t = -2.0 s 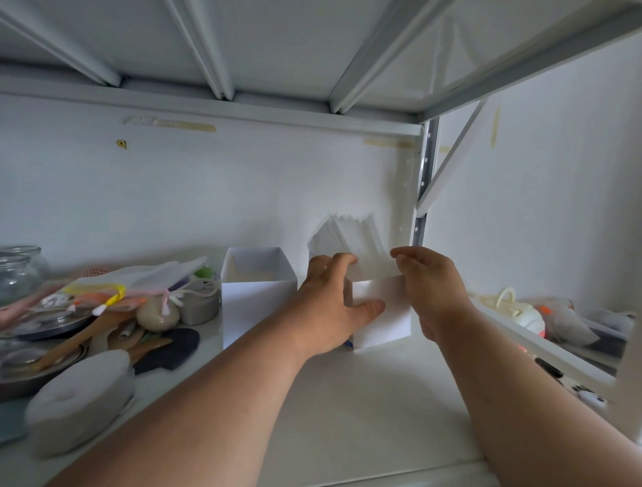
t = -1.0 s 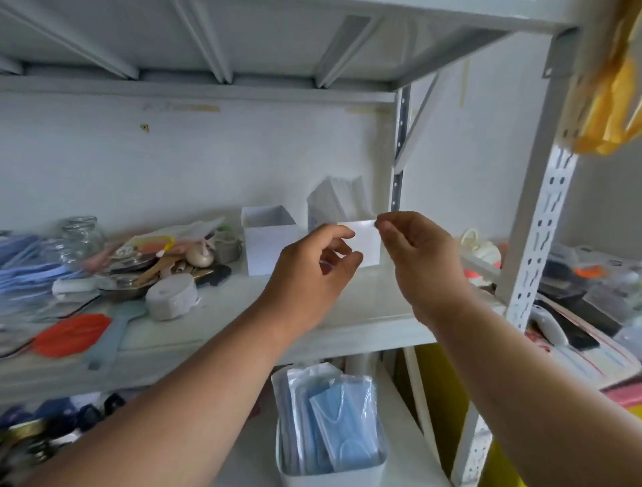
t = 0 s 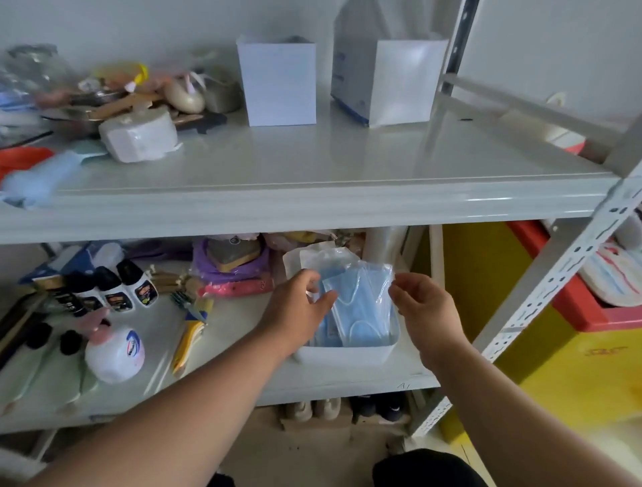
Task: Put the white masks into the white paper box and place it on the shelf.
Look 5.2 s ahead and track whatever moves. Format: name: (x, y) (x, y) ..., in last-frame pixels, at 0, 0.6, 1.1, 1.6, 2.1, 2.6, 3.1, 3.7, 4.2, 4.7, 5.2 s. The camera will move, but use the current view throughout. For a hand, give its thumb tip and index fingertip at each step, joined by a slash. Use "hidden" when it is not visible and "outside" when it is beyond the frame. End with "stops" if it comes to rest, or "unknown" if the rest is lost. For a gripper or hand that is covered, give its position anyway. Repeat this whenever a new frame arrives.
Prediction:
stack of blue masks in clear wrappers: (359, 306) (349, 294) (353, 294) (353, 293) (352, 294) (358, 292) (357, 280) (345, 343) (304, 357) outside outside
left hand: (334, 291)/(320, 276) (336, 307)/(320, 283) (344, 309)/(335, 294) (353, 309)/(341, 286) (349, 307)/(337, 289) (349, 310)/(347, 299) (362, 291)/(351, 275) (354, 325)/(336, 284) (335, 331)/(315, 263) (309, 97)/(272, 9) (292, 81)/(270, 41)
right hand: (393, 284)/(394, 273) (346, 298)/(375, 277) (349, 303)/(378, 283) (341, 295)/(373, 275) (343, 291)/(367, 274) (360, 283)/(366, 274) (374, 261)/(369, 257) (358, 305)/(356, 283) (352, 295)/(348, 260) (343, 58)/(348, 27) (297, 78)/(303, 67)

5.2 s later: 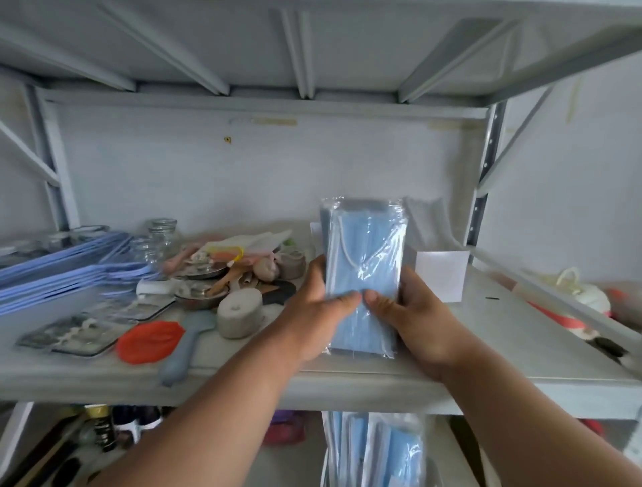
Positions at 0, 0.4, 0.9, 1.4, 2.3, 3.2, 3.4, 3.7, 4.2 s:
pale blue paper mask box: (316, 237) (316, 237) (316, 237) (358, 275) (394, 314) (413, 319) (390, 309) stops
stack of blue masks in clear wrappers: (363, 276) (376, 270) (389, 271) (458, 255) (437, 207) (425, 215) (417, 215) (419, 221) (408, 221)
left hand: (363, 295)/(344, 258) (355, 243)/(349, 233) (329, 256)/(325, 248) (342, 252)/(340, 252) (406, 217)/(389, 193) (414, 239)/(372, 259) (408, 181)/(349, 142) (408, 189)/(377, 156) (381, 192)/(379, 167)
right hand: (364, 289)/(365, 273) (379, 288)/(382, 265) (386, 280)/(394, 269) (456, 268)/(454, 255) (439, 219)/(440, 207) (436, 223)/(437, 207) (433, 230)/(436, 209) (432, 238)/(431, 217) (424, 231)/(426, 208)

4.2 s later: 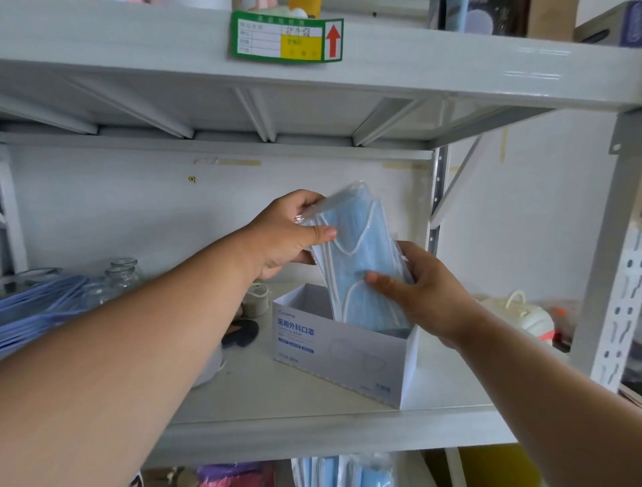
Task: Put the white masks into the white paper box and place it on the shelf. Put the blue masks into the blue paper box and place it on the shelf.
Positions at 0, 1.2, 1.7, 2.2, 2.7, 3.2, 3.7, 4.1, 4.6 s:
pale blue paper mask box: (344, 348) (351, 353) (343, 355) (339, 336) (325, 318) (319, 317) stops
stack of blue masks in clear wrappers: (359, 261) (334, 286) (323, 281) (328, 274) (323, 265) stops
bunch of masks in white-backed sealed pouches: (343, 471) (343, 471) (343, 471) (343, 471) (343, 471) (343, 471) (343, 471) (343, 471) outside
left hand: (333, 235)/(330, 212) (321, 301)/(279, 248) (342, 315)/(295, 277) (340, 340)/(319, 295) (317, 328)/(306, 310) (316, 429)/(299, 369) outside outside/(305, 479) outside/(312, 467)
right hand: (369, 273)/(374, 249) (387, 304)/(394, 280) (373, 296)/(374, 294) (352, 319)/(358, 291) (347, 330)/(349, 333) (378, 414)/(373, 386) outside outside outside/(370, 468)

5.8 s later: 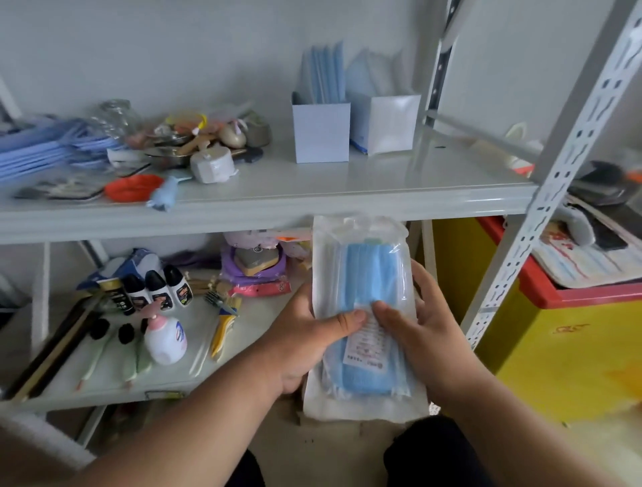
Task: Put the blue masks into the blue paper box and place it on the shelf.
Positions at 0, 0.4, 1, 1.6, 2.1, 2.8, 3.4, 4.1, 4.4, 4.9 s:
stack of blue masks in clear wrappers: (323, 75) (323, 75) (323, 75) (323, 75) (323, 75) (323, 75) (323, 75) (323, 75) (302, 72) (301, 78)
bunch of masks in white-backed sealed pouches: (363, 316) (388, 202) (460, 67) (480, 123) (455, 147) (424, 126) stops
left hand: (364, 319)/(347, 292) (389, 219)/(364, 170) (440, 90)/(448, 15) (480, 141)/(456, 118) (458, 158)/(445, 125) (398, 111)/(388, 93) (300, 68)/(291, 69) (302, 103)/(301, 67) (319, 94)/(302, 57) (289, 73)/(282, 58)
right hand: (378, 302)/(399, 257) (415, 203)/(425, 163) (489, 90)/(487, 76) (490, 115)/(465, 147) (486, 138)/(529, 139) (433, 125)/(446, 110) (322, 65)/(328, 61) (322, 91)/(333, 67) (320, 90)/(327, 69) (310, 94)/(323, 70)

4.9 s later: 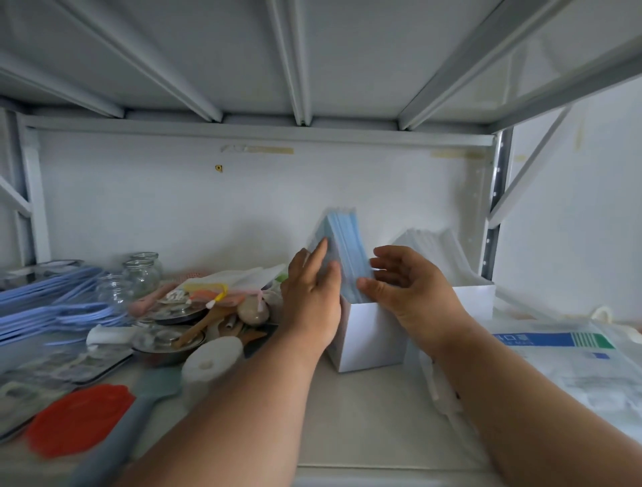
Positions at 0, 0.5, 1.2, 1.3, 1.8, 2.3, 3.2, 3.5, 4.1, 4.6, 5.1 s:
pale blue paper mask box: (364, 333) (365, 331) (373, 335) (375, 334) (360, 334) (354, 336) stops
stack of blue masks in clear wrappers: (343, 256) (345, 257) (348, 261) (348, 260) (342, 263) (338, 267) (336, 268) (344, 265) (360, 265) (352, 274) (350, 275)
left hand: (333, 259)/(324, 238) (337, 263)/(324, 253) (373, 279)/(334, 296) (372, 277)/(335, 295) (335, 255)/(291, 232) (343, 256)/(313, 269) (339, 257)/(321, 264) (315, 236)/(303, 255) (309, 237)/(296, 264) (308, 253)/(292, 231) (307, 241)/(300, 242)
right hand: (356, 282)/(372, 255) (413, 289)/(380, 261) (380, 255)/(385, 249) (377, 256)/(382, 247) (372, 268)/(381, 255) (377, 297)/(379, 265) (378, 288)/(382, 269) (377, 270)/(400, 234) (393, 267)/(395, 256) (387, 278)/(388, 267) (398, 262)/(388, 265)

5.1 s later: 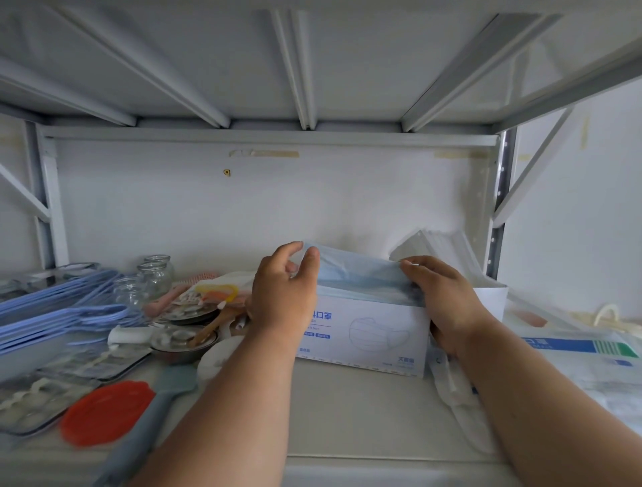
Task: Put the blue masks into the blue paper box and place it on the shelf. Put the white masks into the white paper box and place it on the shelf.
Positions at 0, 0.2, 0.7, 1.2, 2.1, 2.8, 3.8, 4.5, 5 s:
white paper mask box: (488, 300) (488, 300) (488, 300) (488, 300) (488, 300) (488, 300) (433, 303) (451, 311) (460, 308)
pale blue paper mask box: (356, 333) (356, 333) (356, 333) (360, 331) (379, 360) (372, 351) (376, 300) (348, 283) (335, 294)
stack of blue masks in clear wrappers: (356, 276) (362, 283) (365, 290) (367, 288) (350, 295) (364, 290) (361, 260) (349, 260) (339, 265)
left hand: (314, 244)/(307, 245) (313, 252)/(306, 278) (314, 279)/(303, 297) (346, 265)/(326, 272) (362, 296)/(317, 285) (359, 328)/(350, 296) (396, 295)/(388, 283) (390, 283)/(379, 270) (424, 256)/(407, 238)
right hand: (402, 264)/(392, 267) (407, 261)/(392, 279) (402, 284)/(386, 276) (390, 271)/(386, 271) (383, 304)/(392, 293) (392, 331)/(396, 318) (425, 280)/(469, 250) (494, 310)/(481, 259) (438, 240)/(463, 224)

